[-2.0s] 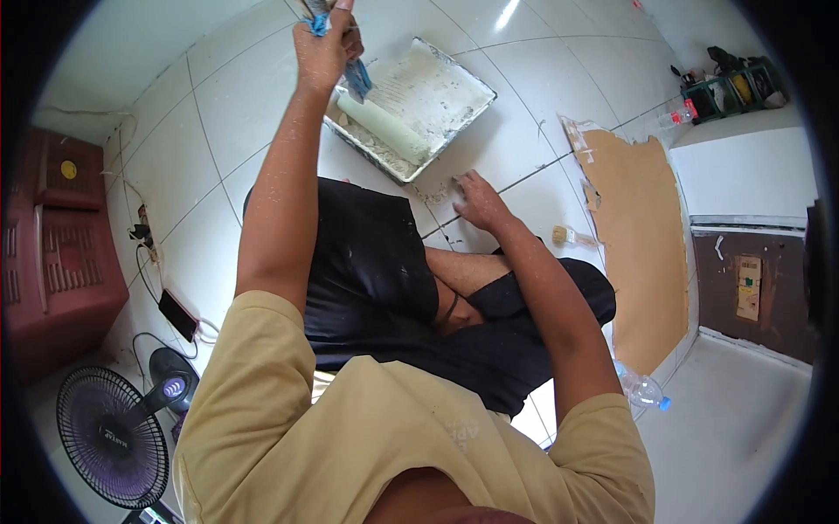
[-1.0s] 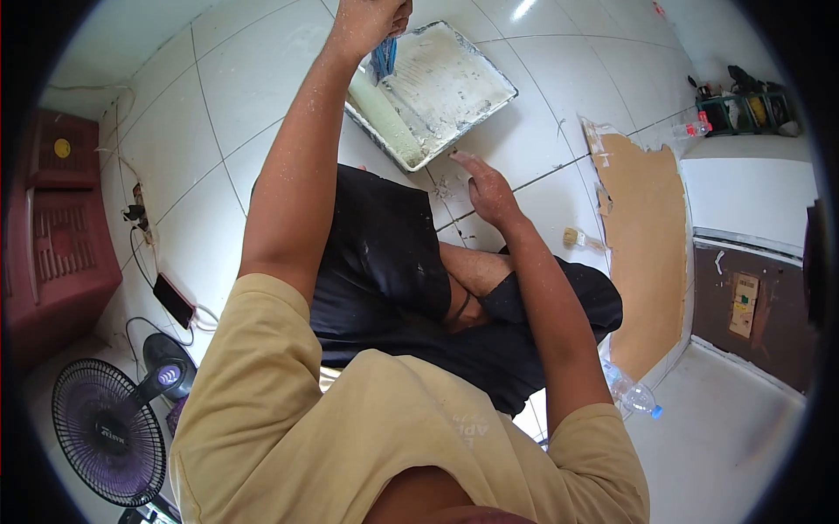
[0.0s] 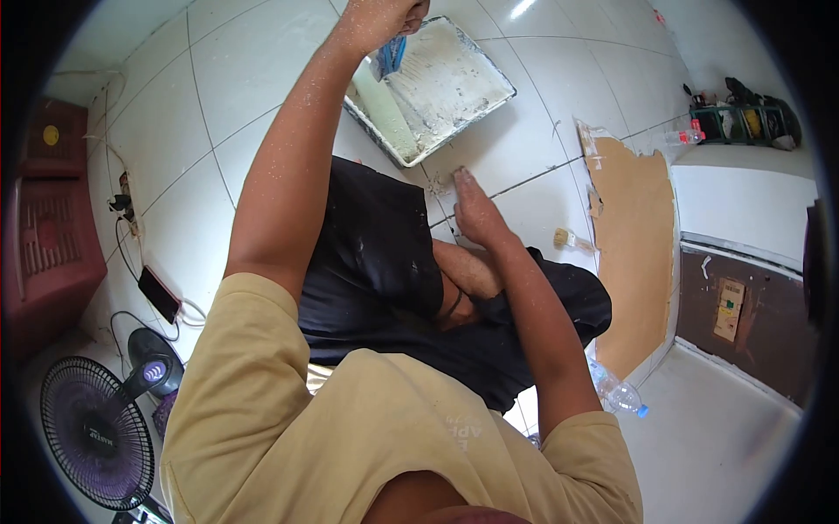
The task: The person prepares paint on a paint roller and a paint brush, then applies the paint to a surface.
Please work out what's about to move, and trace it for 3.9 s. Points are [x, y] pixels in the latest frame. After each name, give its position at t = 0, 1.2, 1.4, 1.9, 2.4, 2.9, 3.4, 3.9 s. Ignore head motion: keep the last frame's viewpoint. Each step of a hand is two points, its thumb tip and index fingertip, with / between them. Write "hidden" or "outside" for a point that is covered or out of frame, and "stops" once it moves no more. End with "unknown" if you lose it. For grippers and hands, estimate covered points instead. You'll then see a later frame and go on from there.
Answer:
paint roller on a pole with blue ties: [389, 59] [416, 45] [417, 44] [415, 45] outside outside [399, 37] [409, 43]
right hand: [463, 200]/[464, 171] [441, 203]/[443, 175] [435, 200]/[437, 178] [439, 194]/[437, 186] [437, 194]/[433, 179] [441, 198]/[442, 191] [423, 104]/[423, 96] [438, 132]/[442, 118]

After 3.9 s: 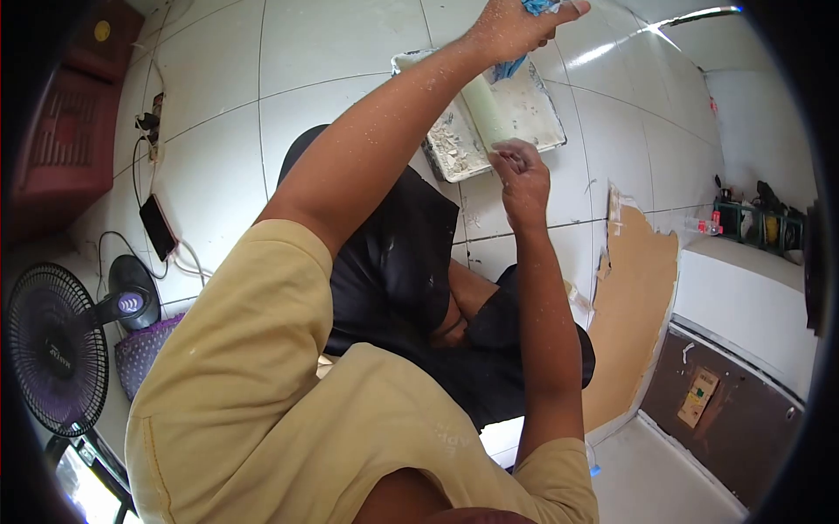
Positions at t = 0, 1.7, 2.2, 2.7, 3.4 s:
paint roller on a pole with blue ties: [506, 69] hidden hidden [519, 86] [527, 77]

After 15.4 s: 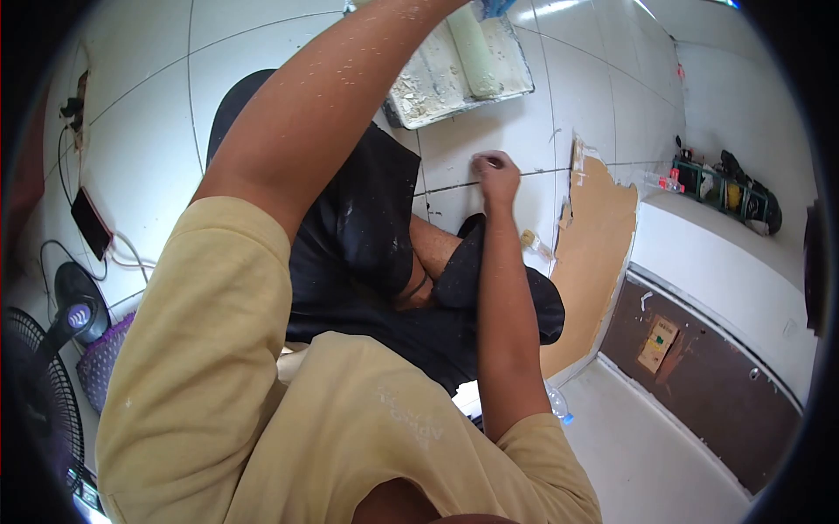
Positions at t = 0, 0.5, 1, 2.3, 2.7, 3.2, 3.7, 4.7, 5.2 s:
paint roller on a pole with blue ties: hidden hidden [507, 7] [611, 79] [526, 57] [511, 58] [496, 46] outside outside
paint-crusted roller tray: [459, 63] [459, 63] [457, 69] [472, 117] stops
small paint brush: [539, 246] [539, 246] [539, 246] [529, 251] [527, 252] [547, 207] [555, 107] [552, 72] [526, 108]

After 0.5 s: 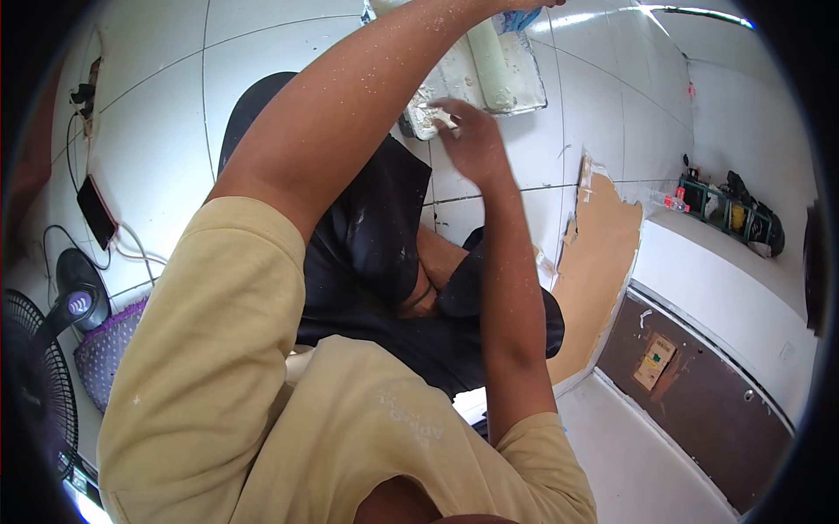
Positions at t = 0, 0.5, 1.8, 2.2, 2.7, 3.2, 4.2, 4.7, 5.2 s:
paint roller on a pole with blue ties: hidden [531, 27] [630, 110] [546, 80] [533, 82] [516, 65] [633, 13] [618, 6] [527, 43]
paint-crusted roller tray: [472, 68] [472, 80] [485, 131] stops
small paint brush: [544, 265] [544, 265] [533, 265] [531, 266] [553, 223] [568, 126] [567, 91] [539, 124] [568, 117]

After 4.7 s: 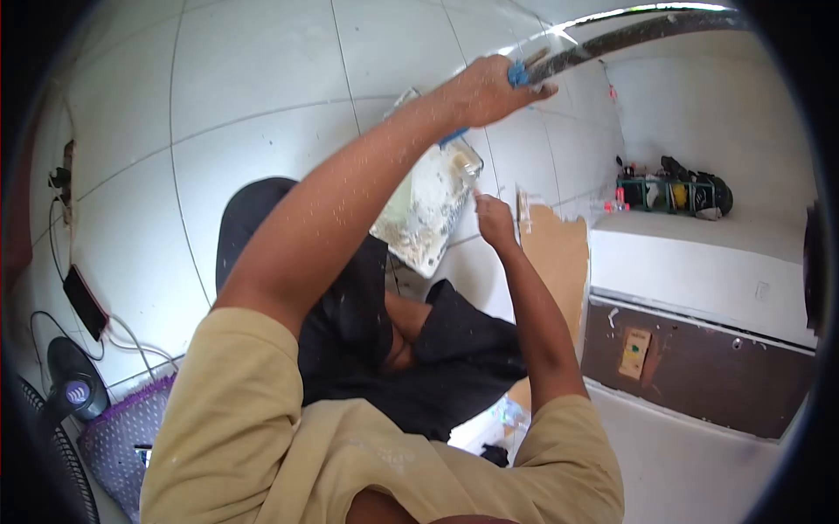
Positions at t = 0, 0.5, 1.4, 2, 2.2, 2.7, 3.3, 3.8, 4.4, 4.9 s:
paint roller on a pole with blue ties: [519, 75] [449, 129] [479, 156] [527, 95] [467, 149] [471, 152] [509, 176] [506, 171] [503, 172] [543, 185]
small paint brush: [471, 181] [493, 169] [587, 164] [504, 171] [548, 186] [532, 192] [539, 199] [488, 208] [513, 199] [486, 199]
left hand: [558, 91]/[512, 102] [543, 80]/[505, 93] [584, 123]/[538, 125] [570, 116]/[526, 116] [563, 107]/[519, 119] [552, 106]/[523, 116] [571, 132]/[538, 140] [561, 119]/[533, 130] [558, 115]/[528, 126] [610, 118]/[570, 132]
right hand: [486, 189]/[483, 199] [496, 183]/[489, 192] [569, 191]/[573, 183] [501, 198]/[502, 200] [516, 198]/[515, 198] [514, 217]/[514, 214] [519, 220]/[511, 221] [487, 228]/[483, 233] [502, 221]/[495, 234] [489, 216]/[483, 224]

